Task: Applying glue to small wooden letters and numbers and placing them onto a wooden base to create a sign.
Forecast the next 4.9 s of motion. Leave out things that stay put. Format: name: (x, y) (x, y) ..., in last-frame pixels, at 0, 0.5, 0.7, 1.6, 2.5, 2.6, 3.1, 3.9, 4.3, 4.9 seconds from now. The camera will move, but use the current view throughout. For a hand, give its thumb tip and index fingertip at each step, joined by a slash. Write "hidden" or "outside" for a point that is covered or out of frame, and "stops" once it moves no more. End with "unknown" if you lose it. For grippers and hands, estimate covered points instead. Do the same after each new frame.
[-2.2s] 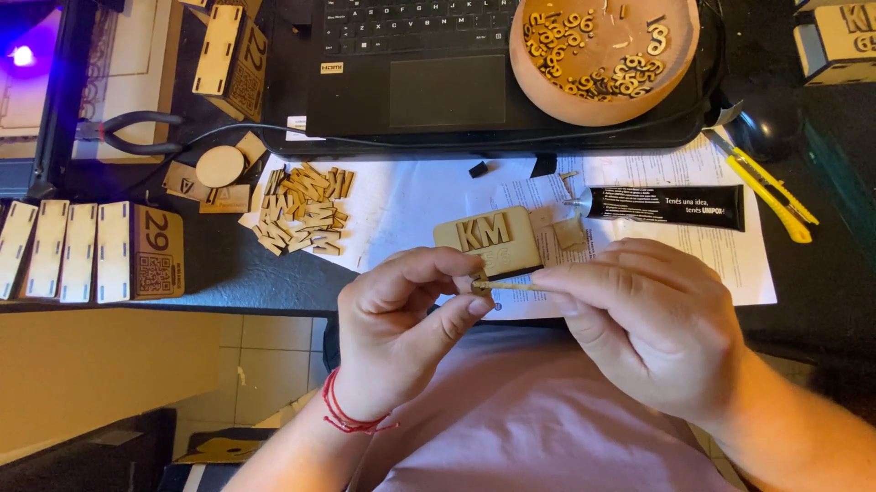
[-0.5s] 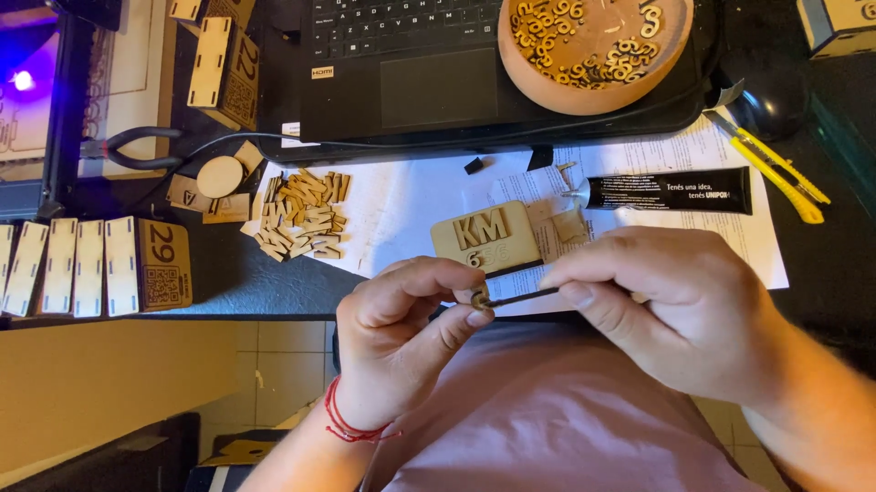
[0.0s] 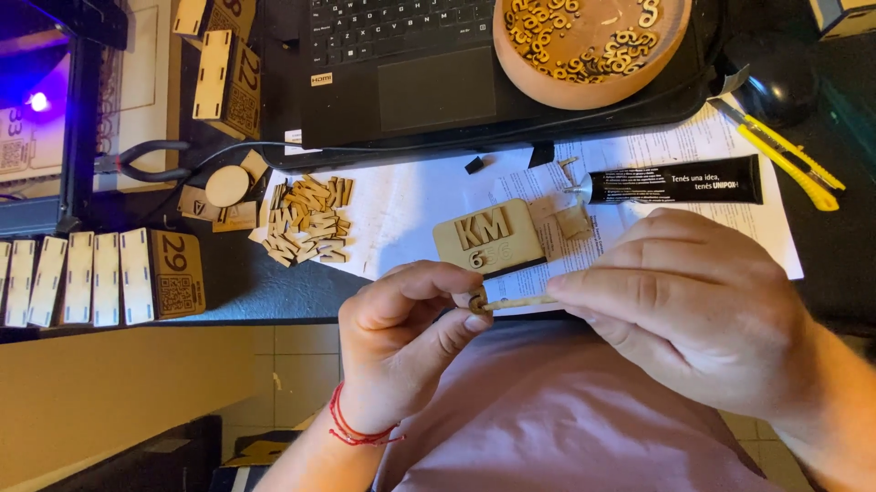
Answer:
thin wooden glue stick: (527, 302) (520, 301) (525, 312) (560, 313) (587, 241) (588, 239) (587, 244) (574, 303) (513, 307) (506, 308)
small wooden number 5: (476, 302) (478, 306) (472, 306) (488, 314) hidden hidden hidden (495, 252) (483, 243) (474, 238)
left hand: (483, 323)/(469, 282) (484, 325)/(472, 288) (482, 324)/(468, 288) (493, 333)/(464, 281) (474, 268)/(490, 266) (476, 262)/(494, 260) (484, 269)/(501, 254) (465, 267)/(480, 246) (470, 270)/(480, 243) (466, 265)/(475, 241)
right hand: (569, 304)/(556, 279) (564, 309)/(551, 280) (571, 320)/(557, 290) (603, 315)/(590, 291) (610, 247)/(599, 236) (612, 244)/(599, 234) (611, 248)/(600, 240) (597, 282)/(582, 283) (530, 285)/(524, 283) (525, 281)/(527, 285)

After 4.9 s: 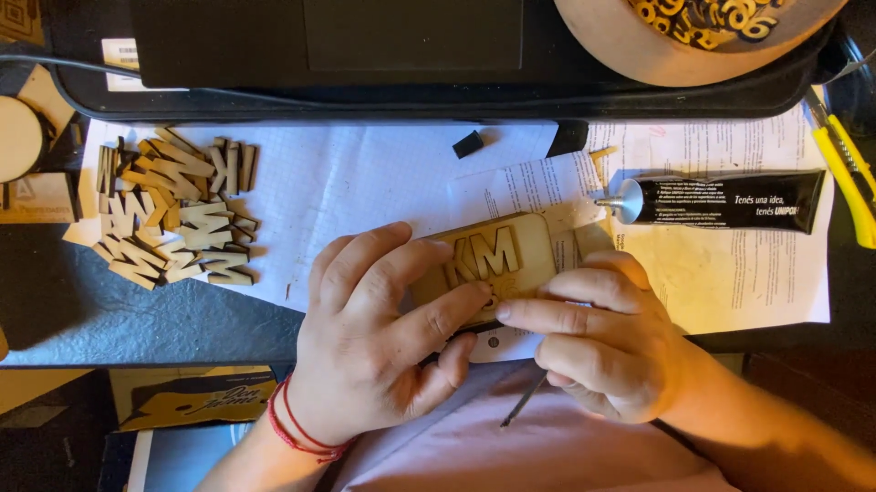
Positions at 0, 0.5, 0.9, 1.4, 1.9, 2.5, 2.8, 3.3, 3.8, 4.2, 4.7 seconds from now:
thin wooden glue stick: (526, 398) (518, 397) (516, 391) (557, 403) (533, 391) (533, 390) (530, 391) (540, 397) (547, 394) stops
left hand: (472, 340)/(482, 292) (474, 340)/(481, 297) (477, 338)/(480, 295) (438, 356)/(455, 319) (470, 341)/(491, 293) (465, 338)/(491, 295) (469, 335)/(489, 294) (437, 324)/(445, 309) (460, 308)/(464, 294) (464, 306)/(464, 295) (420, 322)/(445, 313)
right hand: (560, 366)/(550, 354) (544, 359)/(541, 353) (540, 350)/(538, 348) (584, 372)/(570, 357) (554, 366)/(553, 352) (556, 363)/(552, 350) (552, 364)/(551, 350) (563, 375)/(556, 357) (567, 358)/(566, 355) stops

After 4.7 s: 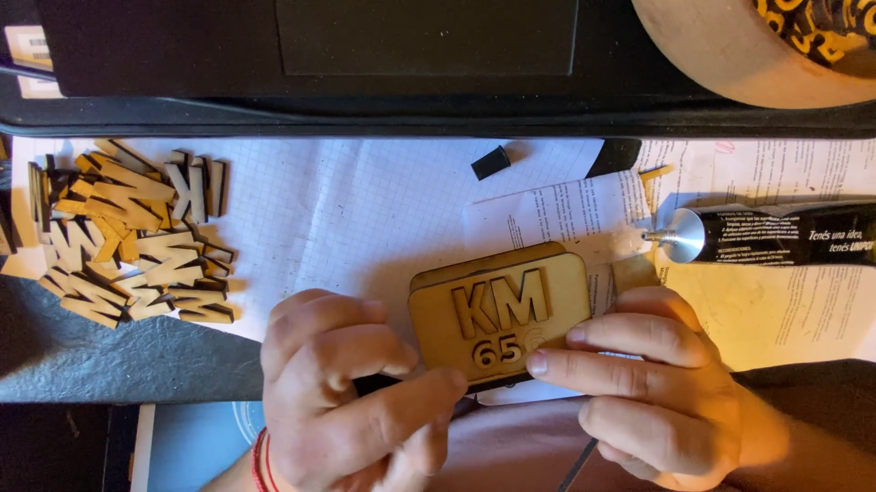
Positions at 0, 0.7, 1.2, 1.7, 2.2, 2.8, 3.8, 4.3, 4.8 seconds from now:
thin wooden glue stick: (580, 463) (568, 471) (556, 462) hidden hidden outside (795, 365) (702, 285) (681, 275)
small wooden number 6: hidden hidden hidden hidden hidden hidden hidden (309, 201) (214, 389)
left hand: (433, 405)/(462, 380) (497, 446)/(511, 357) (500, 432)/(513, 349) (479, 443)/(506, 372) (367, 430)/(355, 411) unknown
right hand: (609, 431)/(596, 414) (590, 459)/(582, 421) (584, 425)/(575, 410) (596, 432)/(590, 418) (854, 490)/(769, 431) outside (836, 379)/(854, 382) (723, 310)/(729, 302) (708, 310)/(701, 290)

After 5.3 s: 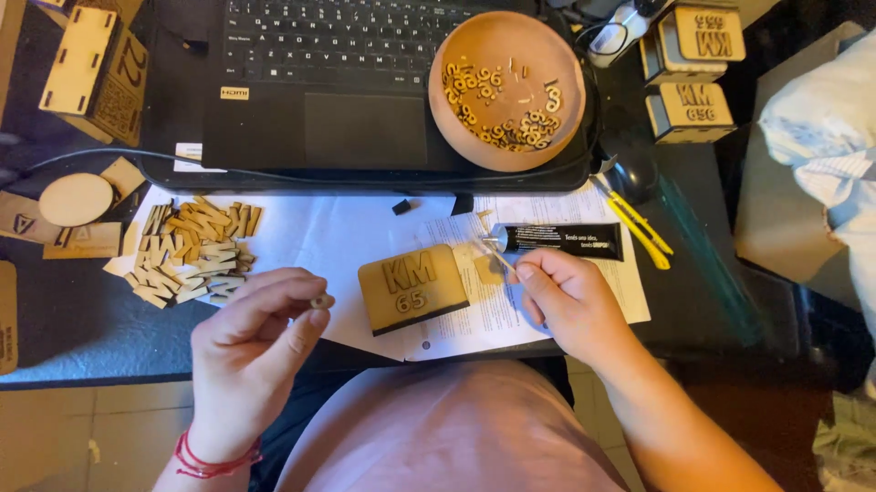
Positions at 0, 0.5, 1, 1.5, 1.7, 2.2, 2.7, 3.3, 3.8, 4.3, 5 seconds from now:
thin wooden glue stick: (505, 262) (530, 322) (511, 316) (517, 318) (517, 325) (516, 322) (516, 320) (513, 325) (514, 318) stops
small wooden number 6: (319, 302) (452, 310) (465, 316) (473, 321) (474, 320) (478, 320) (477, 317) (476, 314) (474, 317) stops
left hand: (323, 314)/(322, 295) (450, 324)/(455, 303) (466, 332)/(467, 295) (471, 338)/(472, 304) (470, 340)/(468, 303) (475, 335)/(469, 307) (476, 332)/(469, 305) (477, 331)/(466, 303) (472, 332)/(466, 303) stops
right hand: (522, 269)/(513, 292) (549, 321)/(544, 322) (531, 319)/(532, 318) (541, 319)/(543, 317) (541, 326)/(541, 321) (538, 325)/(536, 321) stops

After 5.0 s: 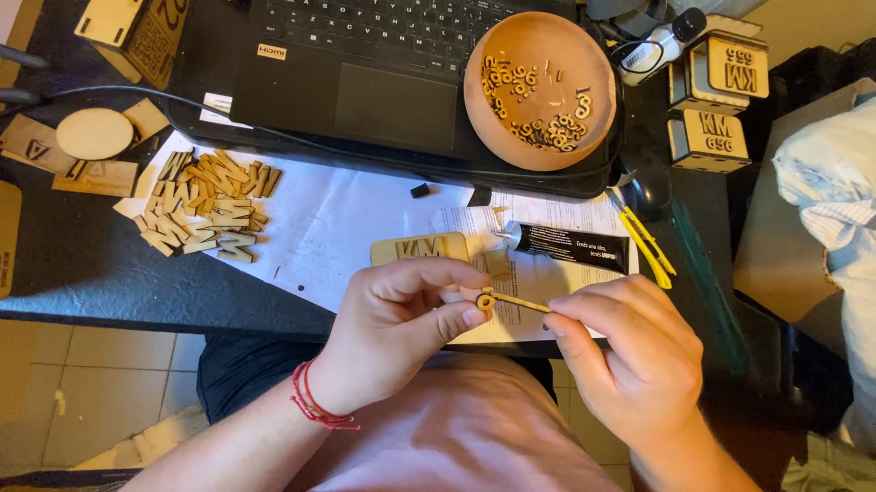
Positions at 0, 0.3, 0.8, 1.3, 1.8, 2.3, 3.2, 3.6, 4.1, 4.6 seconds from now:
thin wooden glue stick: (528, 303) (523, 299) (511, 293) (511, 291) (511, 293) (516, 297) (527, 307) (564, 288) (506, 292) (513, 291)
small wooden number 6: (485, 301) (486, 300) (480, 296) (479, 294) (475, 294) (470, 293) (484, 296) (460, 289) (433, 281) (438, 278)
left hand: (481, 319)/(483, 283) (481, 317)/(480, 268) (477, 304)/(473, 246) (477, 303)/(470, 245) (473, 303)/(470, 251) (467, 302)/(464, 253) (480, 311)/(479, 279) (441, 302)/(453, 282) (423, 292)/(436, 275) (439, 279)/(442, 274)
right hand: (555, 309)/(558, 309) (550, 301)/(552, 303) (534, 297)/(540, 296) (531, 295)/(540, 295) (534, 298)/(541, 295) (540, 301)/(544, 299) (549, 311)/(555, 308) (579, 292)/(577, 292) (523, 294)/(518, 298) (530, 294)/(524, 295)

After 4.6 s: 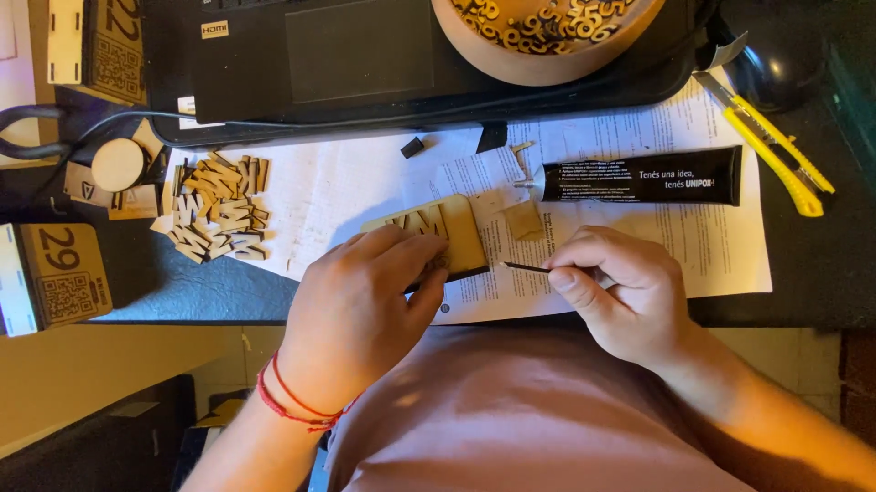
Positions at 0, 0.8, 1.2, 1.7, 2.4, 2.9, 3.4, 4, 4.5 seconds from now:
thin wooden glue stick: (534, 269) (465, 300) (462, 308) (446, 316) (443, 310) (444, 309) (444, 310) (472, 293) (471, 290)
small wooden number 6: (428, 269) (441, 259) (434, 255) (422, 242) (419, 239) (419, 232) (419, 231) hidden hidden
left hand: (434, 268)/(442, 258) (436, 270)/(440, 247) (425, 271)/(437, 241) (399, 264)/(421, 248) (396, 257)/(423, 245) (396, 249)/(422, 239) (397, 249)/(420, 240) (398, 276)/(434, 257) (399, 268)/(436, 255)
right hand: (554, 274)/(553, 271) (493, 294)/(490, 290) (480, 305)/(486, 300) (466, 304)/(471, 298) (463, 294)/(471, 295) (466, 294)/(475, 295) (468, 298)/(475, 295) (486, 277)/(492, 282) (488, 273)/(494, 281)

